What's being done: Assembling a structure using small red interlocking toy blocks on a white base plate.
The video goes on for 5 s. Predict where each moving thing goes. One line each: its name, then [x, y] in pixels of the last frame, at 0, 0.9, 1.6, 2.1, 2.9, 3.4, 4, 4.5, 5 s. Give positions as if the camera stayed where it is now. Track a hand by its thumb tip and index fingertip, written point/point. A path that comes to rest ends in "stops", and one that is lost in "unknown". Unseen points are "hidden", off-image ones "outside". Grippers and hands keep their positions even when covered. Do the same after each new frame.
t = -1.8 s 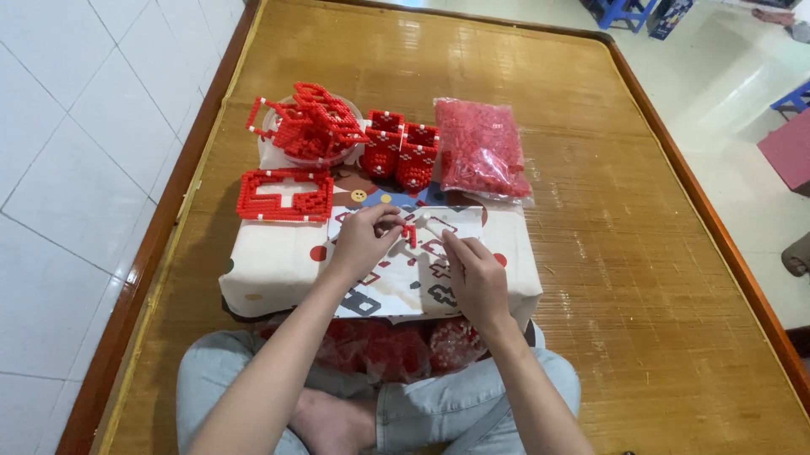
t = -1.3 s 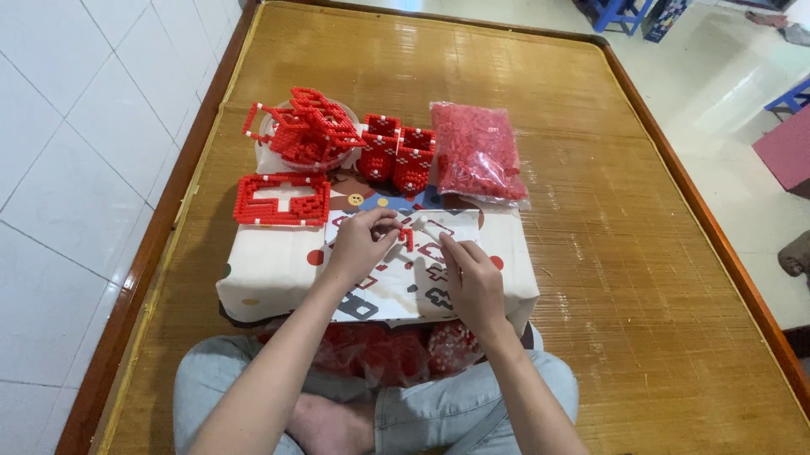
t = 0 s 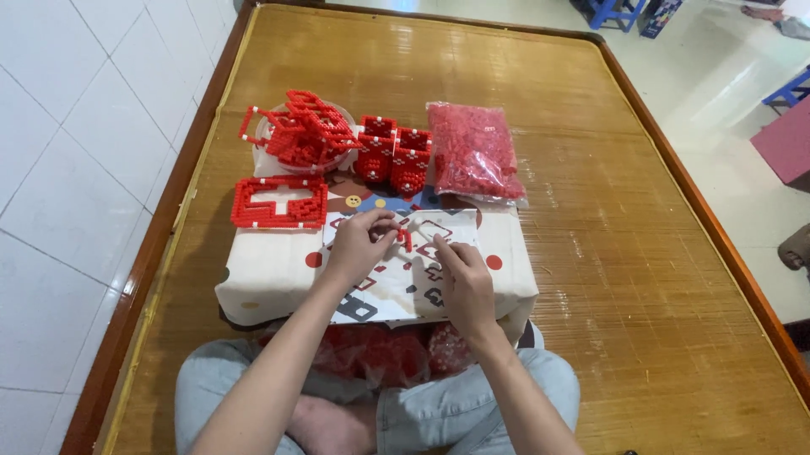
small white toy hammer: [430, 238] [430, 239] [429, 243] [423, 245] [429, 237] [428, 239] [434, 235] [438, 232] [486, 240]
right hand: [440, 253]/[433, 234] [442, 257]/[436, 241] [442, 259]/[436, 243] [436, 259]/[428, 243] [438, 259]/[433, 236] [442, 260]/[434, 235] [442, 259]/[439, 234] [450, 258]/[443, 233] [490, 253]/[490, 239]

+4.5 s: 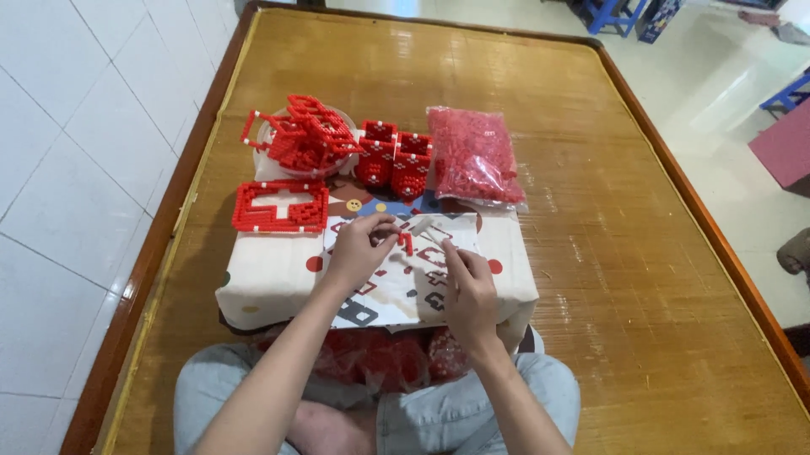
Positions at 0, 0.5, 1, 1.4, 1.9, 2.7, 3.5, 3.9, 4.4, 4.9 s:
small white toy hammer: [438, 236] [485, 244] [488, 244] [494, 252] stops
small red block assembly: [404, 240] [403, 240] [401, 247] [405, 244] [403, 247] [402, 241] [397, 221] [396, 215] [399, 223] [400, 225]
left hand: [396, 240]/[396, 224] [394, 240]/[396, 223] [393, 246]/[404, 225] [396, 245]/[405, 226] [393, 245]/[404, 231] [400, 244]/[406, 231] [394, 230]/[390, 219] [392, 222]/[387, 219] [394, 225]/[393, 225] [395, 235]/[398, 225]
right hand: [450, 262]/[443, 237] [489, 257]/[489, 243] [476, 237]/[482, 226] [416, 223]/[407, 211] [416, 221]/[410, 215] [426, 216]/[415, 202] [442, 206]/[440, 197] [412, 225]/[416, 216] [402, 233]/[412, 217] [401, 234]/[411, 211]

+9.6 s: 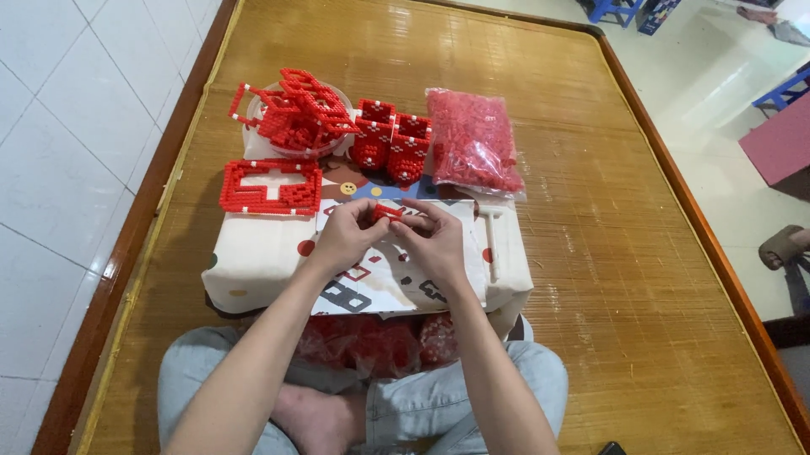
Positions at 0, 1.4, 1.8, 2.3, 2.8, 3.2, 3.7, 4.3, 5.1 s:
small white toy hammer: [491, 241] [491, 241] [491, 241] [491, 241] [491, 241] [491, 240] [430, 222] [423, 231] [421, 234]
small red block assembly: [387, 214] [386, 212] [395, 212] [394, 220] stops
right hand: [389, 230]/[401, 200] [392, 225]/[403, 197] [401, 219]/[404, 197] [402, 217]/[400, 209] [447, 210]/[451, 200] [490, 253]/[501, 246] [440, 250]/[439, 226] [434, 258]/[428, 230] [434, 262]/[430, 235]

